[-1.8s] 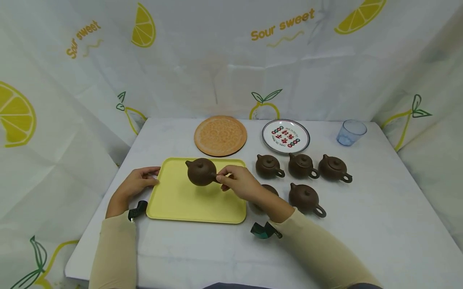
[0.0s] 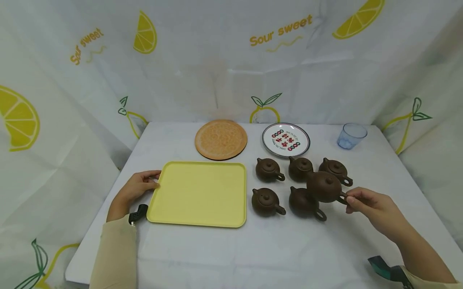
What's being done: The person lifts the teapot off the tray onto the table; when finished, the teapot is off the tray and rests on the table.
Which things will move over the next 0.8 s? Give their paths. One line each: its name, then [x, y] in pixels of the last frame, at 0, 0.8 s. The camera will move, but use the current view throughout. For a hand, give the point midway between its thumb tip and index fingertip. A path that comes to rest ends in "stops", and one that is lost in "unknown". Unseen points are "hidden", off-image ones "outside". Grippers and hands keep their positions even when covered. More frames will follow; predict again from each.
brown clay teapot: [324, 186] [342, 202]
right hand: [352, 201] [368, 219]

